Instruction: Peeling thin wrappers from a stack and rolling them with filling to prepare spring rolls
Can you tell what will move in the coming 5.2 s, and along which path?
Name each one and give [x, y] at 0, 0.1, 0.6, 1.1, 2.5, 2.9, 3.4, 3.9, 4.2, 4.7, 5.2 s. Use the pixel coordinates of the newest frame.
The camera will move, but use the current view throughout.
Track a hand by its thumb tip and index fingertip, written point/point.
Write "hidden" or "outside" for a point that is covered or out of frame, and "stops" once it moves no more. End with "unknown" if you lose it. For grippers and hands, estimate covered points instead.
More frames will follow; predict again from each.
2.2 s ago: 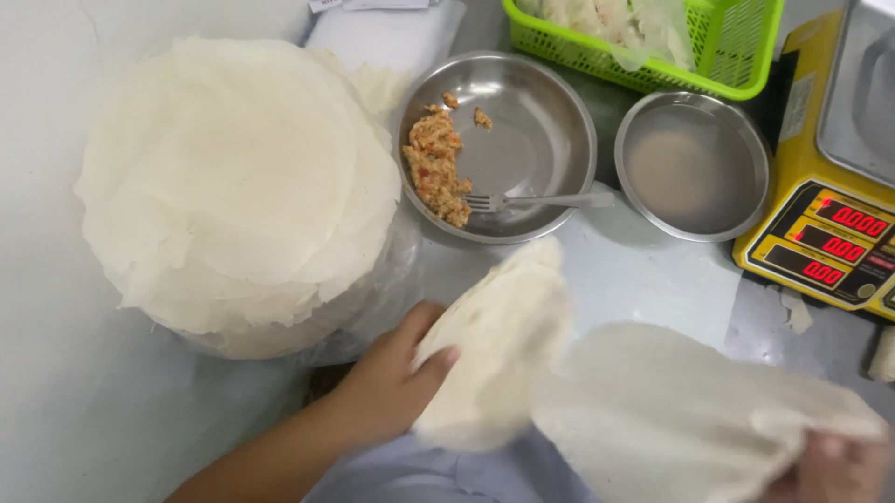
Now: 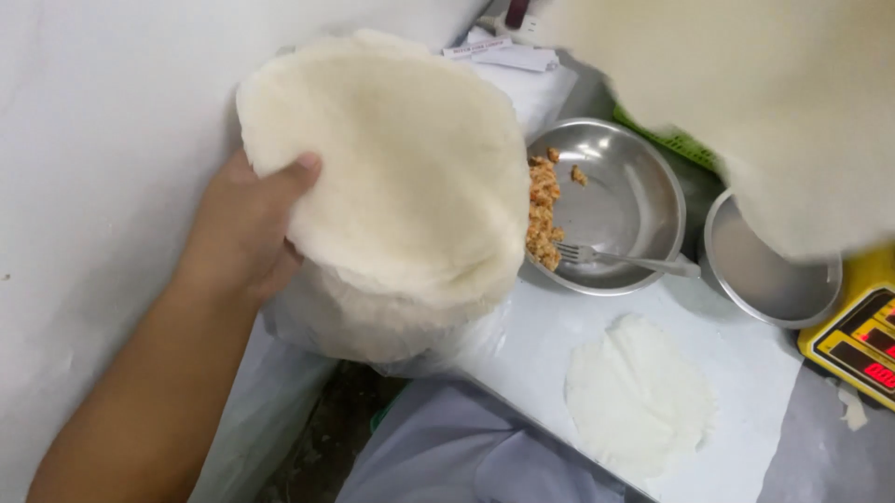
thick stack of round wrappers: [389, 168] [389, 170] [356, 272] hidden hidden hidden hidden hidden hidden hidden hidden
loose bunch of thin wrappers: [755, 98] [670, 43] [372, 157] [366, 200] stops
thin spring roll wrapper: [639, 395] [639, 395] [639, 395] [650, 403] [647, 397] [643, 398] [634, 396] [610, 391] [603, 396] [593, 400] [614, 388]
left hand: [314, 156]/[311, 124] [311, 164]/[316, 132] [267, 199]/[280, 180] [560, 467]/[555, 479] [647, 461]/[643, 465] [619, 470]/[619, 476] [617, 466]/[611, 470] [588, 465]/[622, 456] [591, 465]/[621, 458] [595, 470]/[616, 462] [548, 314]/[542, 312]
right hand: [793, 170]/[817, 89] [626, 151]/[628, 81] [464, 245]/[411, 228] [649, 480]/[644, 452] [701, 448]/[688, 422] [739, 366]/[760, 329] [760, 304]/[753, 280] [644, 401]/[640, 353] [612, 394]/[613, 343] [635, 335]/[630, 314] [656, 207]/[649, 196]

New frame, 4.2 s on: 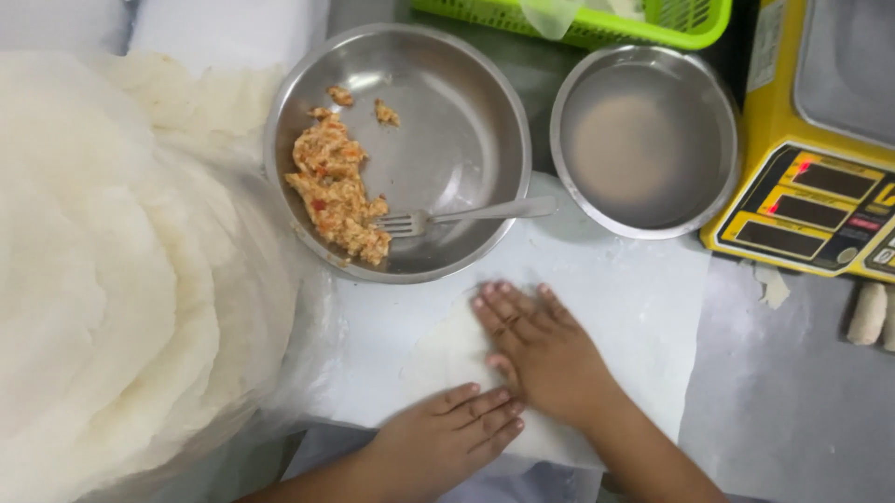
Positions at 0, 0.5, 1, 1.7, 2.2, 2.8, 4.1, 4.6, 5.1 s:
metal fork: [464, 215] [464, 215] [473, 206] [484, 194] [444, 149] [480, 221] [569, 457] [532, 438] [506, 252]
left hand: [487, 445]/[519, 424] [489, 452]/[513, 431] [399, 292]/[398, 287] [398, 283]/[397, 270] [395, 282]/[394, 269] [391, 279]/[389, 267] [451, 468]/[470, 472] [468, 458]/[469, 468] [449, 427]/[460, 454]
right hand: [498, 353]/[486, 296] [491, 291]/[482, 265] [476, 114]/[464, 102] [577, 179]/[534, 186] [499, 164]/[471, 151] [586, 221]/[545, 232] [618, 465]/[629, 479] [558, 445]/[587, 456] [535, 253]/[574, 284]

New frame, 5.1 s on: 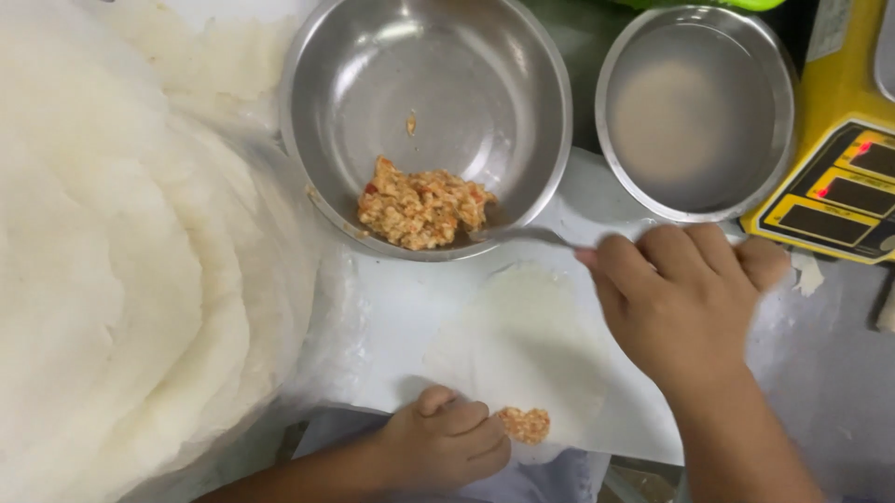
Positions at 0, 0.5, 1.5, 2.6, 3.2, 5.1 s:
thin spring roll wrapper: [517, 356] [519, 358] [513, 352] [525, 348] [517, 327] [517, 353]
metal fork: [545, 238] [489, 228] [576, 418] [517, 238] stops
small portion of orange filling: [524, 425] [524, 425] [518, 421] [544, 389] hidden [526, 427]
left hand: [476, 416]/[487, 444] [489, 424]/[492, 441] [496, 447]/[497, 455] [526, 375]/[522, 355] [528, 399]/[528, 371] [497, 468]/[525, 446]
right hand: [581, 241]/[621, 276] [520, 210]/[547, 234] [610, 423]/[644, 455] [612, 380]/[586, 348] [539, 398]/[536, 362] [491, 304]/[472, 280]

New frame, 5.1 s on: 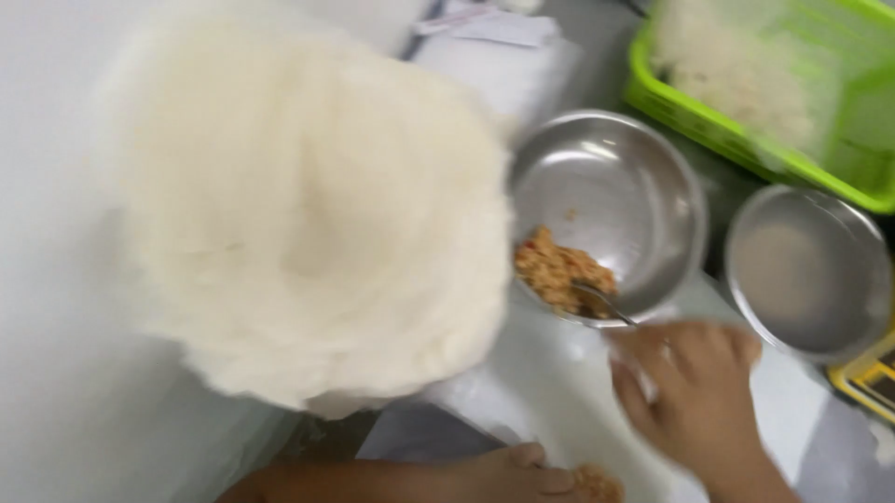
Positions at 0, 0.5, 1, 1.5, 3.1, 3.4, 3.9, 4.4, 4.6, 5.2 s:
thin spring roll wrapper: [573, 426] [561, 411] [535, 380] [535, 380] [612, 408] [618, 404] [604, 405] [595, 407] [594, 399] [600, 407]
small portion of orange filling: [597, 485] hidden hidden hidden [598, 454] [609, 444] [602, 457] [595, 469] [595, 449] [611, 452]
right hand: [619, 356]/[611, 332] [510, 127]/[519, 129] [533, 82]/[501, 63] [567, 40]/[572, 10] [615, 483]/[627, 452] [626, 463]/[630, 435] [604, 476]/[610, 447] [603, 485]/[608, 464] [611, 468]/[609, 453] outside/[648, 457]

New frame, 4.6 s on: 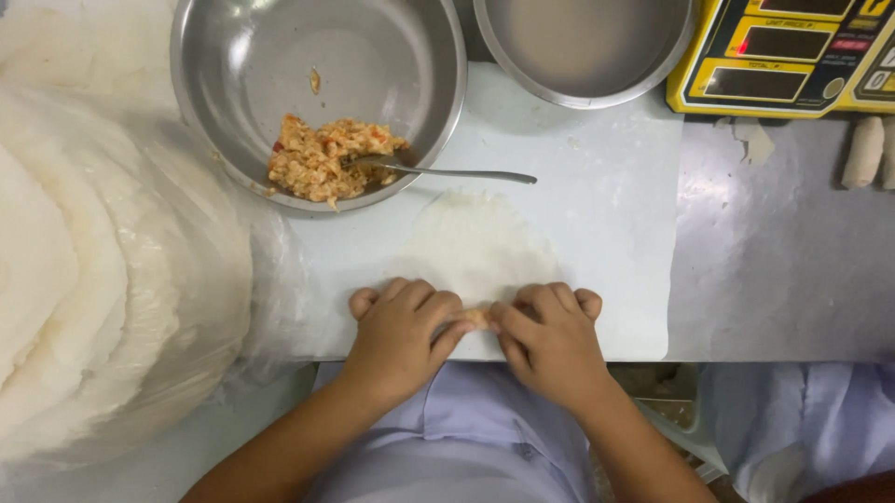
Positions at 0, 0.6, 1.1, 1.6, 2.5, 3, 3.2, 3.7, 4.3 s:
thin spring roll wrapper: [473, 268] [472, 275] [471, 272] [493, 271] [478, 266] [479, 265] [480, 278] [478, 270] [477, 265]
small portion of orange filling: [478, 319] [482, 318] [481, 316] [508, 320] hidden hidden hidden hidden hidden
left hand: [467, 328]/[455, 308] [433, 361]/[444, 312] [403, 334]/[407, 329] [469, 337]/[489, 318] [471, 327]/[473, 327] [472, 326]/[477, 314] [474, 325]/[486, 302] [468, 331]/[480, 303] [470, 311]/[467, 300]
right hand: [501, 327]/[495, 315] [540, 345]/[523, 301] [557, 342]/[547, 326] [553, 341]/[541, 331] [505, 301]/[486, 257] [510, 235]/[497, 182] [470, 278]/[436, 231] [486, 237]/[467, 191] [505, 308]/[485, 296]

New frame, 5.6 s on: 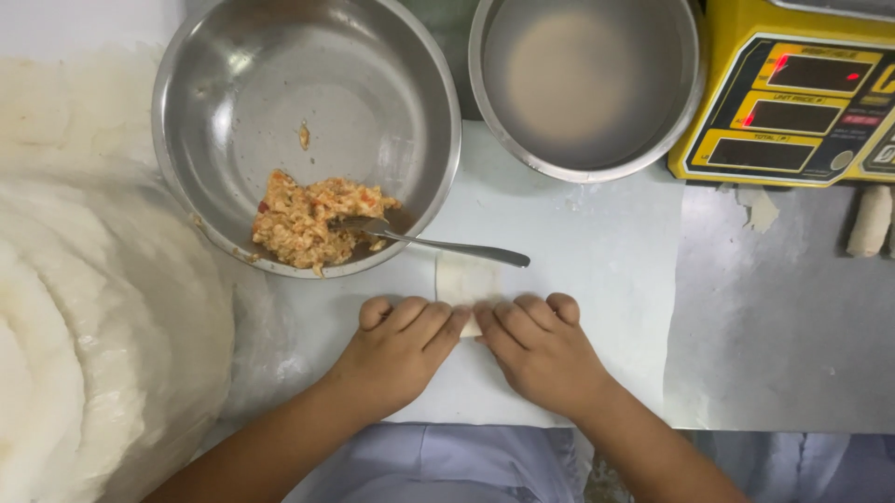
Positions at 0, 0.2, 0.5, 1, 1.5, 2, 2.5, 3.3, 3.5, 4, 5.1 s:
thin spring roll wrapper: [467, 296] [467, 297] [468, 291] [463, 277] [466, 265] [455, 408] [606, 239] [604, 247] stops
thin spring roll wrapper: hidden hidden hidden hidden hidden hidden hidden outside hidden outside [474, 341]
left hand: [445, 326]/[461, 312] [460, 328]/[456, 314] [459, 307]/[467, 290] [451, 280]/[456, 263] [456, 281]/[458, 260] [438, 423]/[449, 401] outside outside outside outside [426, 435]/[436, 435]
right hand: [496, 323]/[482, 308] [481, 328]/[479, 311] [488, 294]/[483, 290] [493, 283]/[480, 276] [475, 278]/[478, 262] [508, 376]/[494, 358] [620, 252]/[643, 214] [628, 316]/[635, 289] [613, 368]/[622, 337] outside [511, 435]/[488, 418]

